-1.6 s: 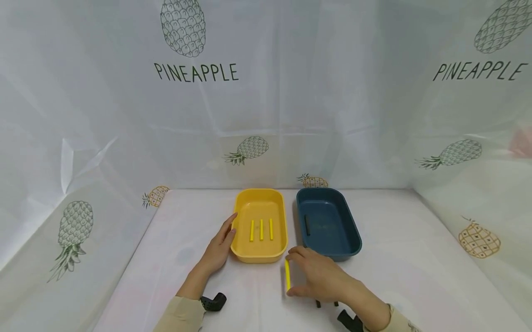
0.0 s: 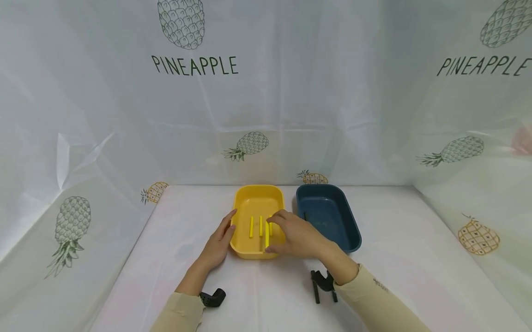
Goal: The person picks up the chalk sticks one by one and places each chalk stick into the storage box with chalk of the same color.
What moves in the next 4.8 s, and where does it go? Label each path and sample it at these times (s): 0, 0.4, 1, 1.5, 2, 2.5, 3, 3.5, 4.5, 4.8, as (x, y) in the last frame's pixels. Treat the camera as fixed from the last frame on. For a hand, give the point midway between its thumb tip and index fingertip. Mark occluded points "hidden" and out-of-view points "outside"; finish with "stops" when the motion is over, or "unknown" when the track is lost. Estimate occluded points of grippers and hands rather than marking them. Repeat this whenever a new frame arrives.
yellow chalk stick: (267, 235) (262, 229) (255, 227) (250, 224) (245, 225) stops
right hand: (268, 239) (262, 232) (255, 228) (249, 227) (245, 227) stops

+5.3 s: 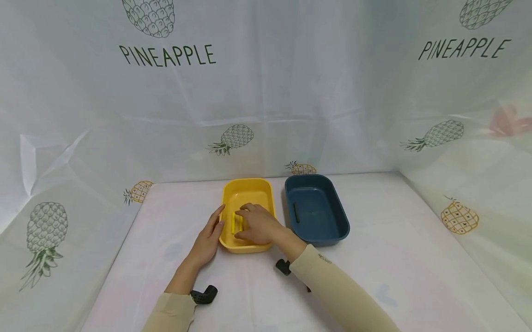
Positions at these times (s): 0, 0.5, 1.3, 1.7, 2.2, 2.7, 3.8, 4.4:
right hand: (235, 227) (239, 228) (256, 226) (265, 228) (273, 225) (289, 215) (333, 201) (333, 208)

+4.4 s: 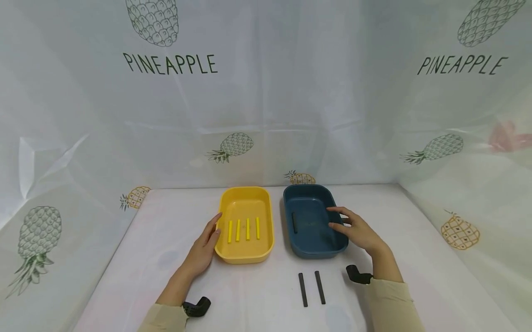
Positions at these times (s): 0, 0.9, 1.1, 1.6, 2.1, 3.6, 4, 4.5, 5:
left hand: (219, 224) (220, 224) (221, 223) (238, 227) (257, 237) (303, 268) (310, 280) (307, 289) (306, 295)

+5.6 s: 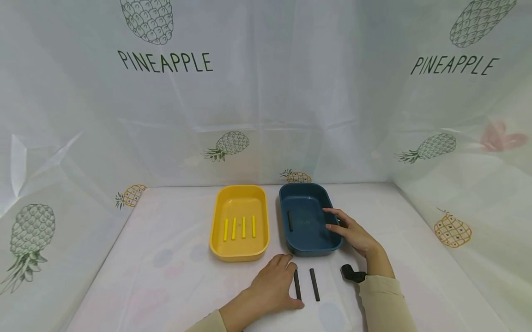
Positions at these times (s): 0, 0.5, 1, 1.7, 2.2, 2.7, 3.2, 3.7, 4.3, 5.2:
black chalk stick: (297, 284) (298, 283) (303, 281) (304, 257) (306, 234) (306, 222) (304, 219) (300, 217) (300, 217) hidden
left hand: (300, 293) (302, 290) (308, 290) (310, 263) (311, 237) (311, 226) (309, 221) (305, 220) stops

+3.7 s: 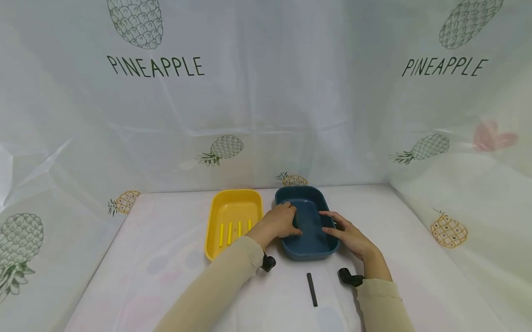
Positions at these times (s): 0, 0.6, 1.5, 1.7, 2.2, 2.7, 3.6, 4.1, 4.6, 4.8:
left hand: (301, 223) (299, 223) (298, 225) (298, 225) (300, 223) (300, 224) (303, 223) (304, 216) (316, 229) (317, 236)

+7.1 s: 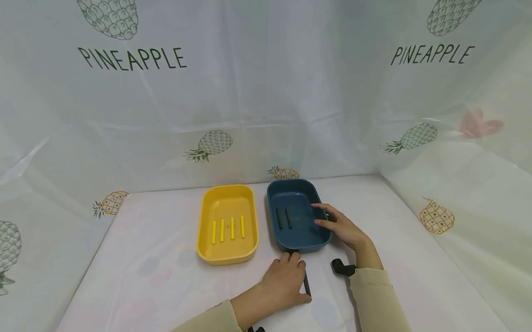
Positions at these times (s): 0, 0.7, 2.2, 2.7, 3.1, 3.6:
black chalk stick: (306, 280) (310, 277) (309, 232) (304, 222) (299, 218) (297, 216)
left hand: (309, 290) (314, 286) (312, 235) (307, 225) (303, 221) (300, 218)

